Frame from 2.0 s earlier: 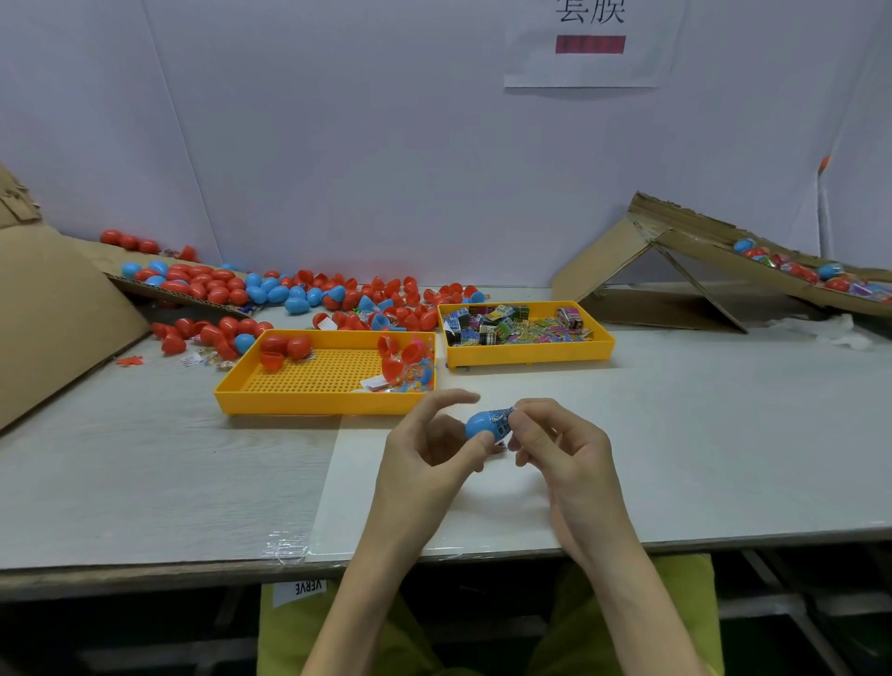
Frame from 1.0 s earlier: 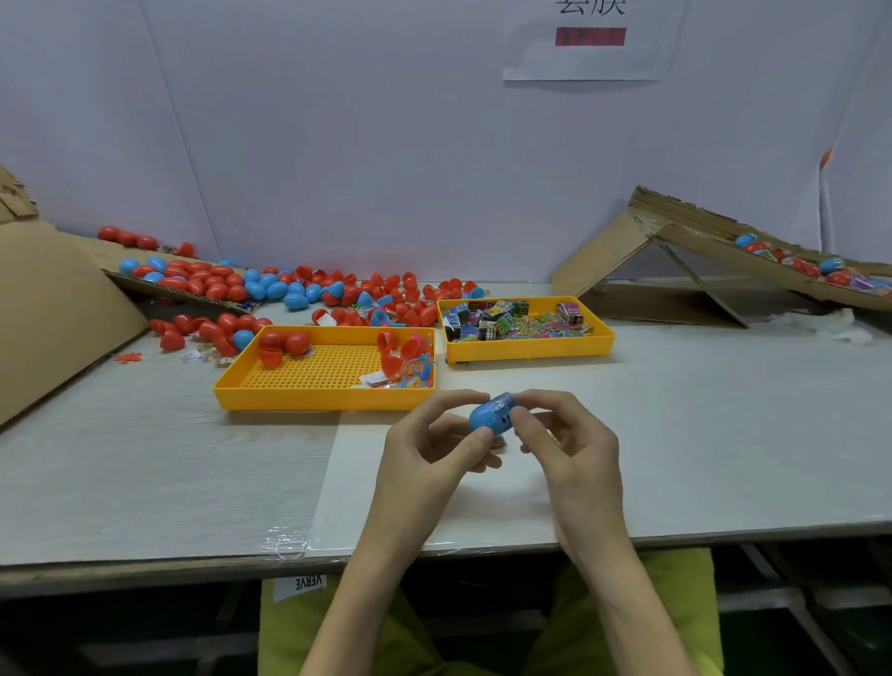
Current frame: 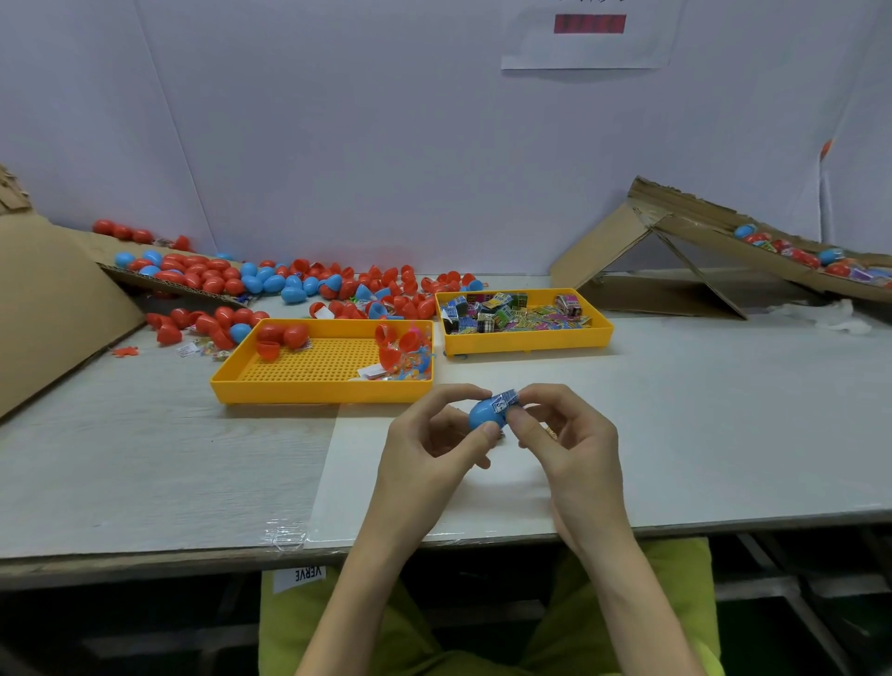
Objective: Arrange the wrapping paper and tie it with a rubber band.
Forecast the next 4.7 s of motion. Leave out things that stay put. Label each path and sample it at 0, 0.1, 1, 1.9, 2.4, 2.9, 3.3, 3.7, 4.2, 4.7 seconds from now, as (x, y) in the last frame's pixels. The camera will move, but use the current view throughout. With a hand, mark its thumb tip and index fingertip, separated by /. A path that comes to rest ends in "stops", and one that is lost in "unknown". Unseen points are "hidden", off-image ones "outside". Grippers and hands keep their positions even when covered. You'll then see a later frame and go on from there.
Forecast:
blue plastic egg: (486, 414) (487, 414) (487, 411) (486, 402) (489, 410) (486, 408) (482, 407) (478, 398) (476, 386) (454, 389)
blue printed wrapper sleeve: (503, 404) (504, 402) (488, 395) (477, 388) (486, 393) (484, 393) (481, 391) (479, 398) (472, 391) (451, 389)
left hand: (494, 422)/(493, 394) (495, 421)/(493, 393) (491, 415)/(473, 413) (476, 400)/(484, 412) (477, 401)/(486, 417) (467, 396)/(489, 408) (464, 391)/(496, 401) (472, 397)/(500, 407) (488, 397)/(479, 394) (450, 387)/(440, 381)
right hand: (507, 411)/(510, 401) (503, 410)/(514, 395) (485, 433)/(498, 396) (492, 431)/(512, 394) (494, 433)/(505, 400) (483, 436)/(502, 389) (484, 432)/(497, 387) (490, 423)/(498, 387) (478, 383)/(475, 364) (469, 393)/(462, 377)

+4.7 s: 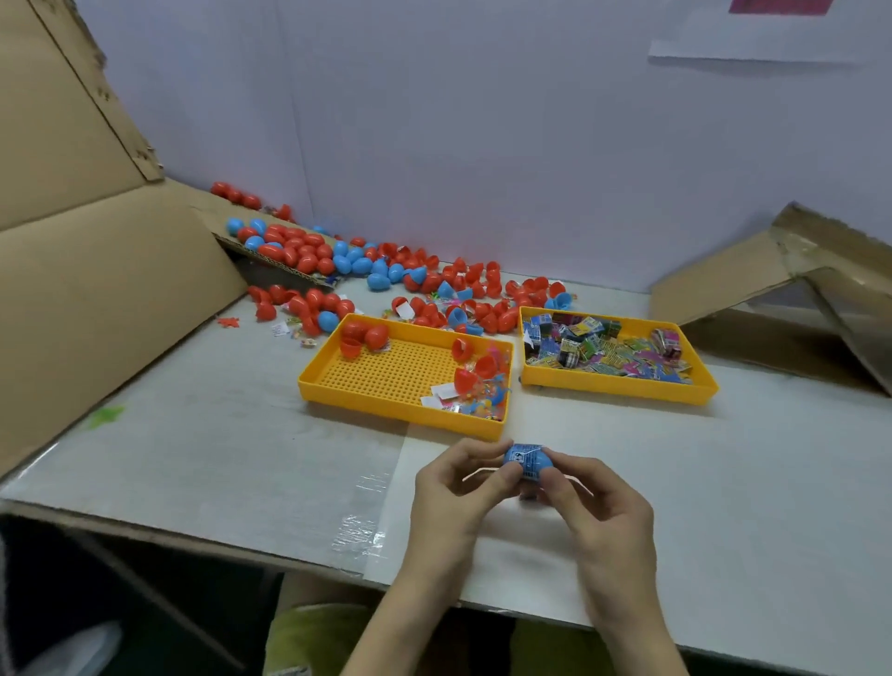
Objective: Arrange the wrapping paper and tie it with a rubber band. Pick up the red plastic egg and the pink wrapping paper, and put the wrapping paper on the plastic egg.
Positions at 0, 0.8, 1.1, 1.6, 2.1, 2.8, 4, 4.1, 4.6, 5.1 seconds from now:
red plastic egg: (375, 337) (375, 337) (375, 337) (375, 337) (375, 337) (375, 337) (375, 337) (375, 337) (404, 352) (446, 373)
left hand: (525, 462)/(514, 446) (519, 461)/(522, 450) (515, 465)/(520, 465) (509, 462)/(520, 473) (511, 462)/(519, 471) (512, 457)/(514, 439) (498, 466)/(522, 467) (498, 467)/(524, 469) (407, 331)/(407, 318) (380, 333)/(377, 322)
right hand: (544, 473)/(539, 449) (549, 476)/(551, 451) (549, 475)/(550, 458) (545, 480)/(548, 468) (553, 476)/(550, 474) (558, 473)/(555, 449) (526, 480)/(526, 470) (535, 479)/(534, 473) (550, 475)/(548, 467) (554, 485)/(539, 467)

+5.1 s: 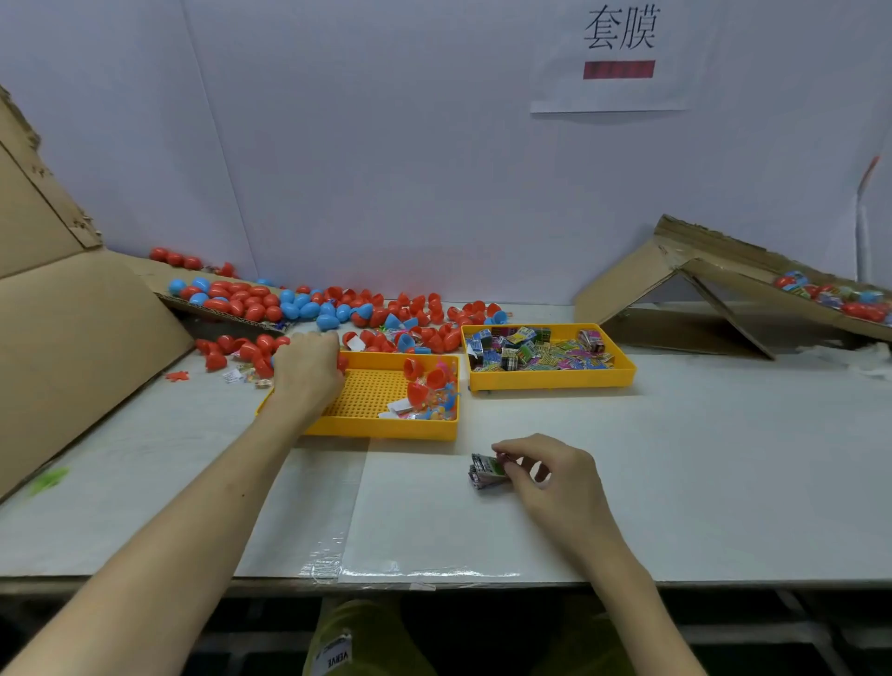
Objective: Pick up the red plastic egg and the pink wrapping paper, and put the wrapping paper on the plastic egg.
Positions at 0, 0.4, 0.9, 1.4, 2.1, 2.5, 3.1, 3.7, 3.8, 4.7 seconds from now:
red plastic egg: (400, 379) (441, 385) (473, 473) (481, 479) (482, 481) (483, 481) (480, 484) (466, 446) (463, 450) (452, 454)
pink wrapper sleeve: hidden (504, 454) (502, 460) (512, 465) (512, 468) (518, 466) (538, 436) (516, 448) (512, 451) (499, 448)
stack of printed wrappers: (489, 471) (488, 472) (499, 477) (511, 476) stops
left hand: (333, 361)/(329, 352) (460, 395)/(454, 382) (486, 478)/(482, 471) (495, 488)/(492, 473) (493, 492)/(490, 478) (494, 492)/(491, 476) (495, 496)/(491, 467) (505, 446)/(488, 439) (512, 454)/(487, 441) (500, 458)/(478, 452)
right hand: (509, 466)/(492, 451) (512, 463)/(498, 432) (506, 467)/(490, 443) (512, 458)/(510, 445) (518, 460)/(511, 448) (541, 456)/(522, 440) (560, 430)/(545, 413) (526, 439)/(522, 413) (520, 443)/(516, 415) (494, 457)/(514, 446)

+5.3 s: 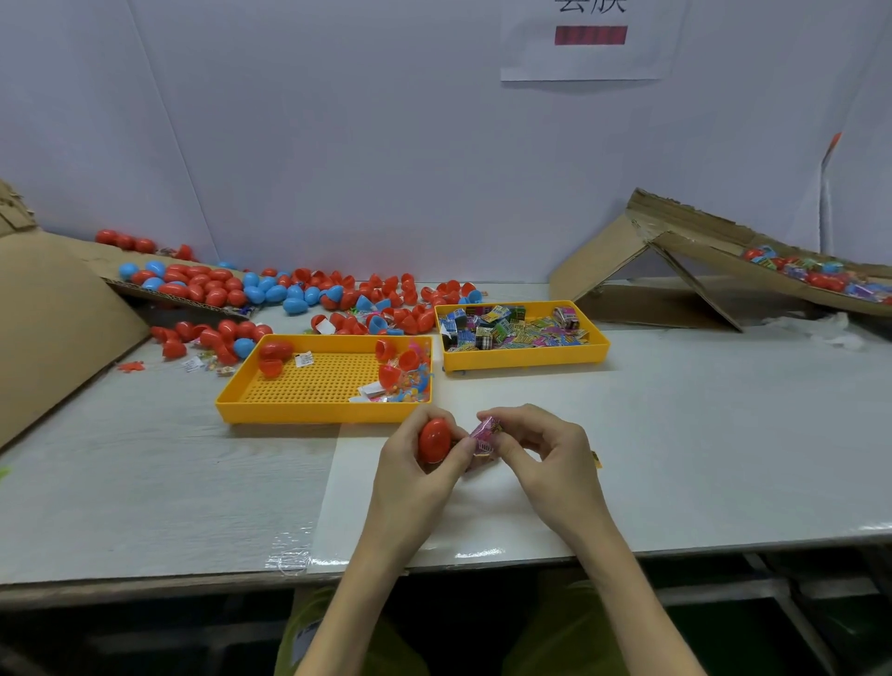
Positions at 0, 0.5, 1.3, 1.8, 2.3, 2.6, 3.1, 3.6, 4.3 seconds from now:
pink wrapper sleeve: (484, 433) (484, 441) (483, 438) (483, 444) (481, 447) (482, 445) (490, 443) (484, 445) (488, 465)
right hand: (487, 433)/(478, 416) (487, 440)/(487, 403) (498, 444)/(483, 404) (502, 442)/(484, 406) (489, 443)/(479, 416) (497, 447)/(476, 421) (493, 432)/(491, 438) (494, 446)/(485, 424) (489, 473)/(468, 441)

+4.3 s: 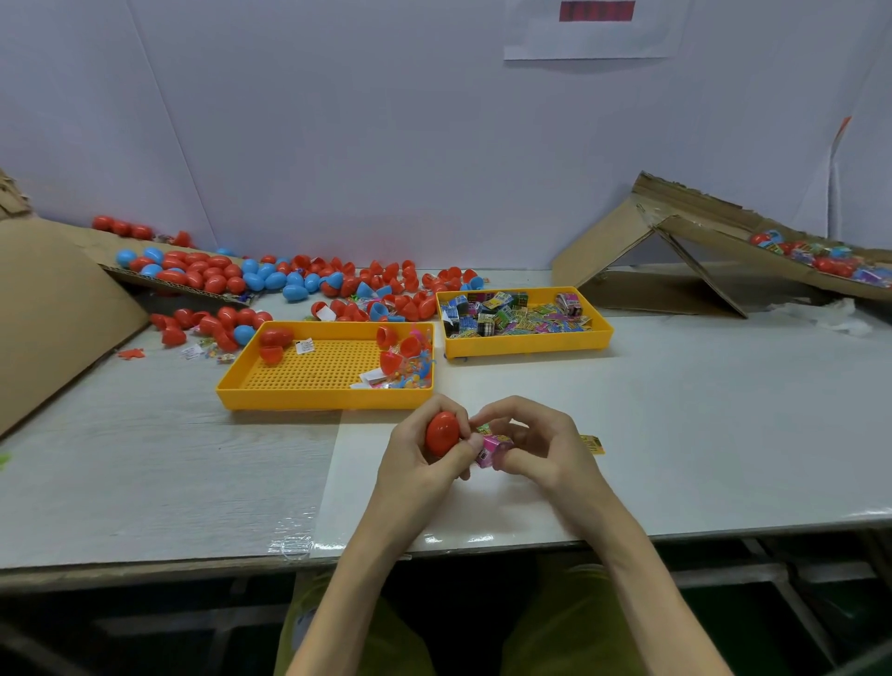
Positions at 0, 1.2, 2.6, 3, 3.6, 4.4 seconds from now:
red plastic egg: (442, 433) (431, 426) (442, 430) (442, 431) (405, 401) (453, 415)
pink wrapper sleeve: (491, 450) (478, 459) (472, 479) (481, 476) (466, 418) (483, 410)
left hand: (487, 435)/(473, 437) (475, 436)/(463, 431) (483, 437)/(471, 434) (482, 436)/(474, 437) (403, 388)/(423, 359) (473, 423)/(456, 394)
right hand: (492, 458)/(471, 427) (493, 412)/(465, 426) (471, 437)/(477, 474) (471, 436)/(470, 476) (488, 429)/(467, 415) (504, 426)/(482, 401)

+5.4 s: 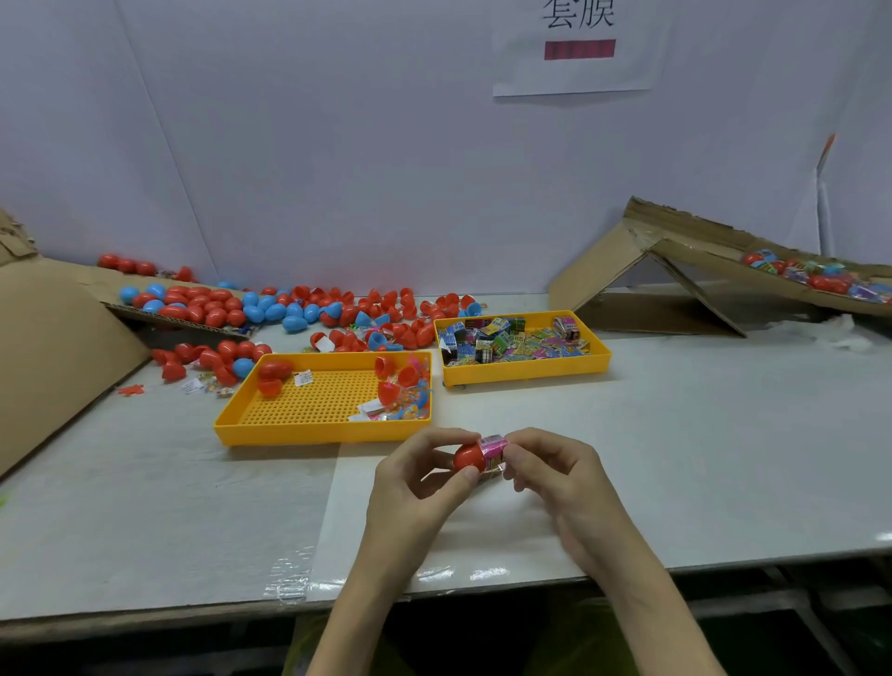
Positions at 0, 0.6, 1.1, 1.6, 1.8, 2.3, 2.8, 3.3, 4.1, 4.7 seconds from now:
pink wrapper sleeve: (492, 449) (487, 448) (488, 447) (475, 440) (475, 441) (474, 436) (476, 437) (477, 437) (476, 441) (480, 445)
left hand: (479, 469)/(478, 441) (484, 471)/(474, 437) (493, 476)/(471, 448) (481, 464)/(467, 456) (482, 462)/(470, 459) (477, 460)/(469, 448) (478, 462)/(470, 451) (481, 466)/(469, 458) (474, 442)/(485, 434) (474, 450)/(491, 431)
right hand: (507, 452)/(491, 453) (504, 451)/(486, 451) (492, 457)/(510, 446) (473, 477)/(477, 441) (480, 474)/(479, 443) (481, 476)/(487, 440) (476, 480)/(490, 438) (483, 480)/(496, 433) (490, 475)/(498, 425) (494, 480)/(499, 441)

